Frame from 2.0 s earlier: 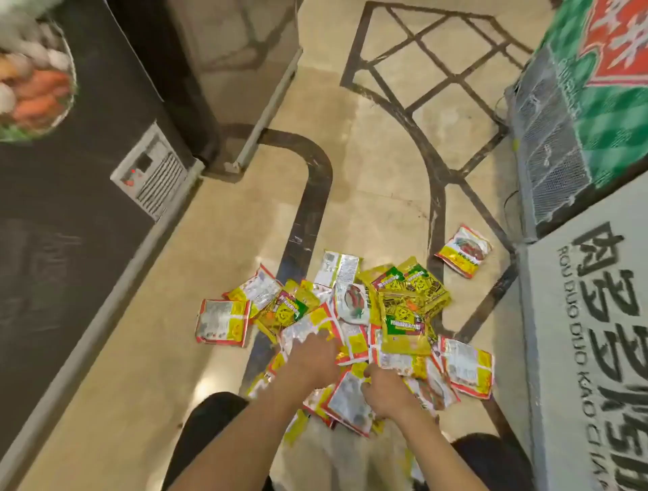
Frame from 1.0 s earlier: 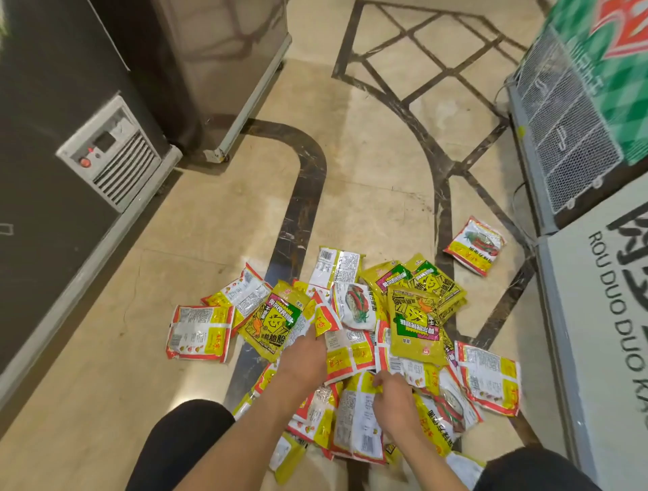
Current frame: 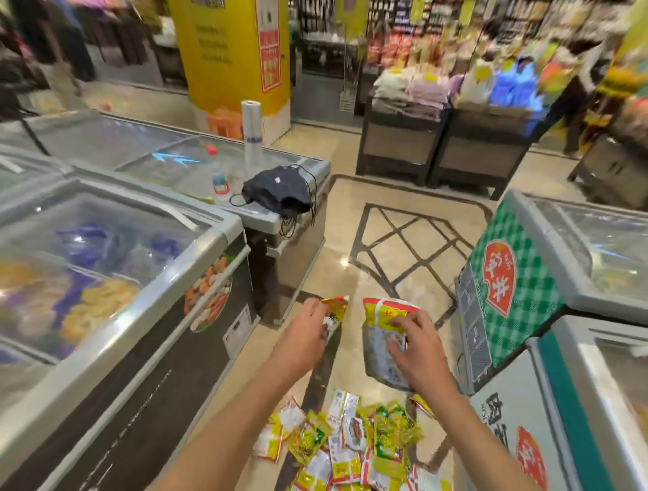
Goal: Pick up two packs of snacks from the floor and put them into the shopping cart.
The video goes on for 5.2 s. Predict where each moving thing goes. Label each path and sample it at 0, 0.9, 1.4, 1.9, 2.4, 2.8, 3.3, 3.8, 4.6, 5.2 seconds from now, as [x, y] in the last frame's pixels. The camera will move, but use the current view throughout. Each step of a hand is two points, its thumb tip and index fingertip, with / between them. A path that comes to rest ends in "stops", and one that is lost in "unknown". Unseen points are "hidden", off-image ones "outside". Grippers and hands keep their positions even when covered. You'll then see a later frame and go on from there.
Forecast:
white and yellow snack pack with red edges: [332, 314] [111, 483] outside hidden hidden hidden hidden hidden hidden hidden
white and yellow snack pack with red edges: [385, 341] [237, 442] outside hidden hidden hidden hidden hidden hidden hidden
left hand: [323, 334]/[331, 317] outside/[100, 470] unknown
right hand: [390, 342]/[390, 328] [240, 417]/[220, 393] outside unknown

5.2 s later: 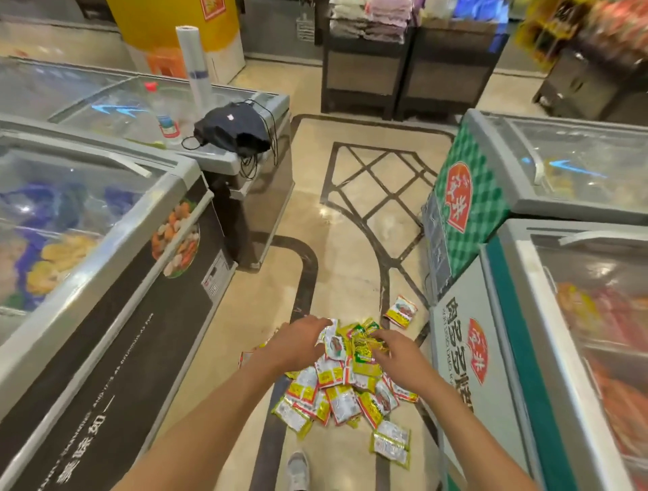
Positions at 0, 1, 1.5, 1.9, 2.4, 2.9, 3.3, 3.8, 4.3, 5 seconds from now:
white and yellow snack pack with red edges: hidden [348, 365] [348, 365] [351, 362] [341, 313] [326, 241] [278, 279] [163, 472] outside hidden
yellow and green snack pack: [366, 355] [366, 355] [366, 355] [367, 352] [356, 320] [357, 258] [342, 265] [258, 359] outside outside
left hand: [324, 341]/[330, 318] [341, 376]/[343, 367] [348, 391]/[349, 381] [348, 379]/[351, 376] [349, 331]/[348, 333] [320, 248]/[320, 259] [263, 246]/[279, 246] [128, 424]/[154, 412] outside unknown
right hand: [374, 348]/[370, 333] [354, 375]/[355, 371] [349, 382]/[348, 369] [353, 370]/[358, 359] [361, 329]/[363, 313] [365, 259]/[359, 246] [357, 255]/[343, 251] [265, 354]/[256, 362] outside outside

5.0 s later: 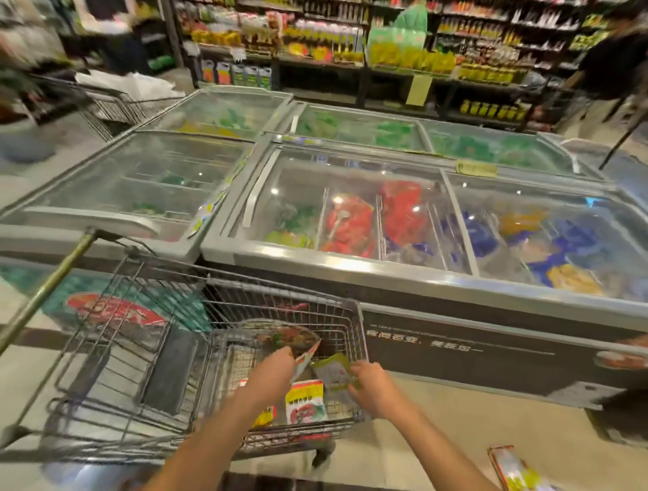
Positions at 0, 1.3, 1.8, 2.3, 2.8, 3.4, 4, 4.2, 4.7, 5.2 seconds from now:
left hand: [283, 374]/[291, 370] [571, 365]/[579, 348] outside outside outside outside outside outside outside outside
right hand: [351, 385]/[348, 379] [609, 415]/[603, 394] outside outside outside outside outside outside outside outside

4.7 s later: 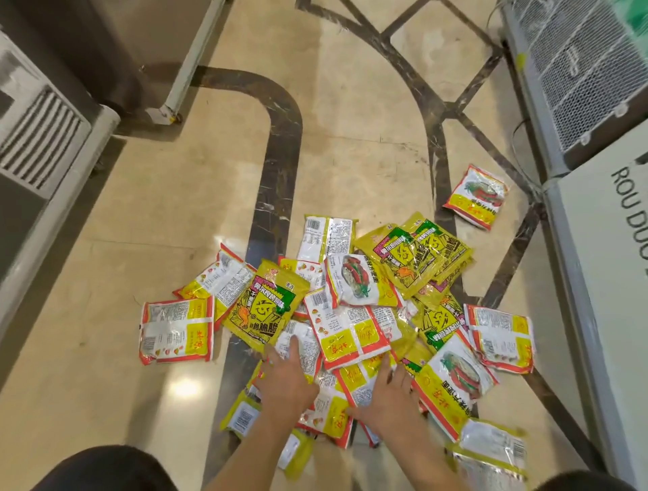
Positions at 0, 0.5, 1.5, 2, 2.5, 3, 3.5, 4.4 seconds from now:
white and yellow snack pack with red edges: [297, 353] [299, 350] [293, 279] outside hidden hidden hidden hidden
white and yellow snack pack with red edges: [362, 388] [359, 404] [342, 383] [535, 237] hidden hidden hidden hidden
left hand: [319, 383]/[291, 336] [321, 370]/[291, 347] [310, 297]/[286, 272] unknown
right hand: [344, 405]/[391, 353] [389, 390]/[394, 354] [326, 409]/[365, 379] unknown

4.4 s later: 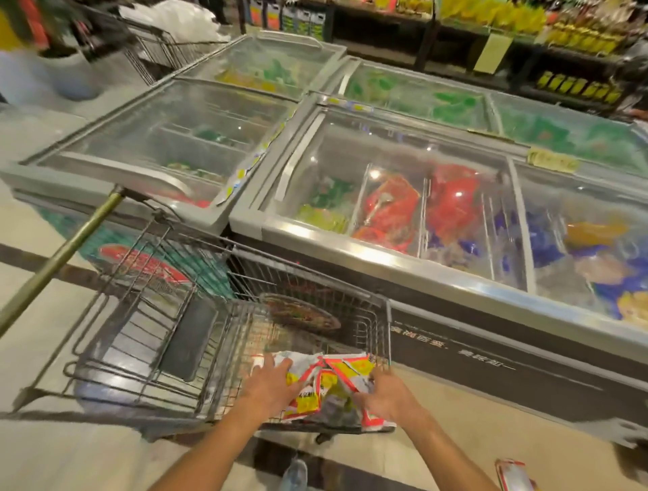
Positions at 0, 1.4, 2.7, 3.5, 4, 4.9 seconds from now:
left hand: [305, 379]/[289, 364] outside outside outside outside outside
right hand: [347, 393]/[366, 384] outside outside outside outside outside

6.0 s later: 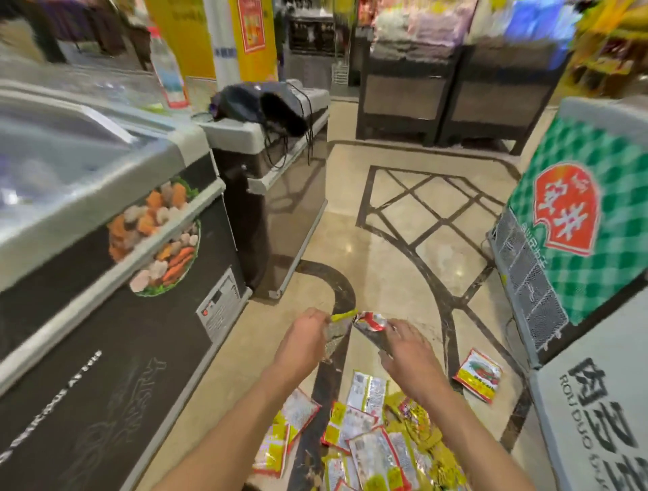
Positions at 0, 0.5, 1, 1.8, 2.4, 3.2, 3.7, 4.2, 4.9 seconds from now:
yellow and green snack pack: [339, 325] [234, 187] outside hidden hidden hidden hidden hidden hidden
white and yellow snack pack with food picture: [373, 327] [349, 93] hidden hidden hidden hidden hidden hidden hidden
left hand: [314, 332]/[328, 321] [163, 80]/[214, 82] unknown
right hand: [381, 352]/[381, 321] [365, 66]/[356, 91] unknown

